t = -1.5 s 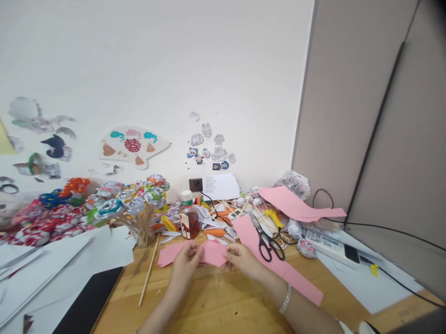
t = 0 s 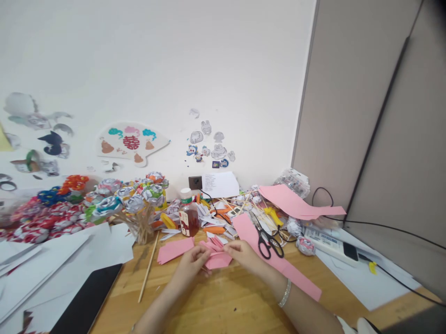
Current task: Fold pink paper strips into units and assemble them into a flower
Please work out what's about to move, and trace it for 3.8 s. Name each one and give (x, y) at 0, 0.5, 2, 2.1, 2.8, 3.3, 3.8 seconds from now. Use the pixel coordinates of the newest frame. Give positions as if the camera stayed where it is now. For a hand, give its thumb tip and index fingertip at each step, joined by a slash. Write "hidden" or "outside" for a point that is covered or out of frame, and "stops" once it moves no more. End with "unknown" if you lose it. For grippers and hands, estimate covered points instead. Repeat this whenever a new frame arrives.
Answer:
left hand: (214, 251)/(210, 256) (216, 253)/(209, 259) (215, 255)/(217, 255) (214, 255)/(217, 254) (216, 255)/(211, 268) (218, 255)/(212, 260) (212, 248)/(210, 250)
right hand: (224, 248)/(220, 253) (222, 253)/(221, 257) (224, 256)/(218, 257) (225, 253)/(220, 253) (223, 251)/(220, 251) (219, 263)/(222, 267) (221, 256)/(223, 256)

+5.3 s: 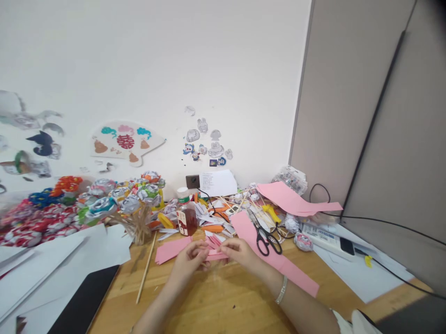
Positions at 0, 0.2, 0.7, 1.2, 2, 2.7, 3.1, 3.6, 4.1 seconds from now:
left hand: (212, 249)/(208, 248) (212, 250)/(209, 251) (212, 250)/(209, 252) (214, 252)/(210, 255) (212, 251)/(208, 258) (211, 250)/(211, 253) (214, 253)/(214, 250) (213, 252)/(213, 255) (211, 249)/(205, 245)

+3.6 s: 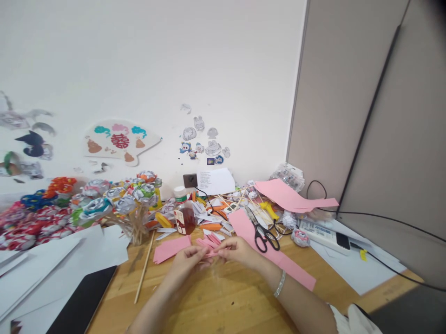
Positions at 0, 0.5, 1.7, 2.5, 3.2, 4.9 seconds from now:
pink paper strip with folded pointed ends: (212, 253) (214, 250) (207, 252) (208, 255) (207, 261) (215, 247)
left hand: (211, 251)/(211, 253) (208, 248)/(203, 244) (199, 242)/(202, 255) (208, 247)/(208, 266) (207, 249)/(203, 279) (170, 254)/(171, 257)
right hand: (218, 254)/(213, 254) (217, 251)/(215, 246) (214, 256)/(218, 266) (211, 264)/(215, 276) (210, 270)/(218, 285) (226, 248)/(228, 250)

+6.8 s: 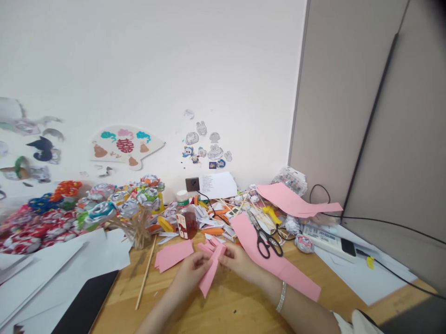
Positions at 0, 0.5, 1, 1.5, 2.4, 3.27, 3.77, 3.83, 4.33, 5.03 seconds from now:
pink rectangular paper strip: (211, 270) (215, 269) (219, 265) (219, 264) (218, 263) (216, 274) (217, 265) (217, 264) (218, 259) (211, 279)
left hand: (216, 260)/(216, 264) (222, 263)/(220, 268) (223, 277)/(223, 277) (223, 274)/(220, 276) (225, 286)/(226, 271) (225, 274)/(226, 280) (226, 280)/(220, 283) (225, 278)/(219, 282) (223, 268)/(214, 279) (219, 261)/(222, 277)
right hand: (217, 258)/(216, 253) (219, 251)/(222, 258) (221, 249)/(225, 257) (222, 246)/(228, 256) (216, 262)/(219, 263) (218, 258)/(223, 263) (223, 245)/(230, 259) (224, 243)/(231, 259) (228, 238)/(233, 253) (217, 260)/(221, 269)

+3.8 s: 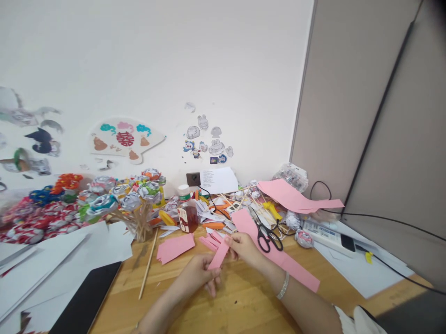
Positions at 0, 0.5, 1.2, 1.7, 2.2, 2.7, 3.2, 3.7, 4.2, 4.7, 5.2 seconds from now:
pink rectangular paper strip: (219, 257) (219, 252) (213, 271) (212, 265) (213, 264) (215, 270) (218, 272) (220, 276) stops
left hand: (226, 271)/(220, 274) (224, 261)/(215, 271) (221, 254)/(223, 269) (222, 253)/(222, 261) (222, 253)/(222, 261) (221, 255)/(225, 259) (216, 247)/(222, 262) unknown
right hand: (225, 237)/(232, 252) (230, 232)/(234, 247) (219, 253)/(222, 262) (221, 246)/(220, 255) (223, 242)/(220, 256) (220, 249)/(222, 257) (219, 253)/(223, 260) (219, 257)/(221, 264) (217, 258)/(212, 253) (218, 253)/(215, 250) (217, 253)/(217, 251)

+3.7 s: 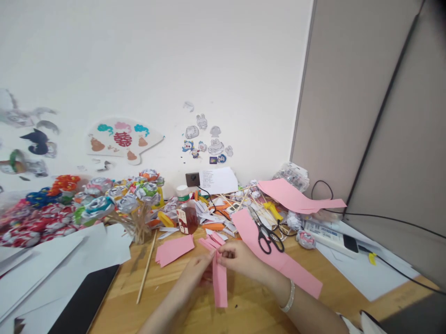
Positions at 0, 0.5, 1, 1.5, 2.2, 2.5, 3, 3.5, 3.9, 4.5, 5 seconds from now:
pink rectangular paper strip: (220, 279) (222, 281) (221, 280) (223, 280) (224, 285) (224, 285) (222, 286) (220, 287) stops
right hand: (219, 260)/(220, 267) (216, 260)/(211, 255) (218, 256)/(214, 252) (216, 255)/(216, 253) (217, 261)/(220, 258) (218, 262)/(221, 258) (218, 257)/(221, 261) (218, 259)/(222, 261) (218, 259)/(222, 261) (217, 261)/(223, 269) (217, 259)/(222, 267)

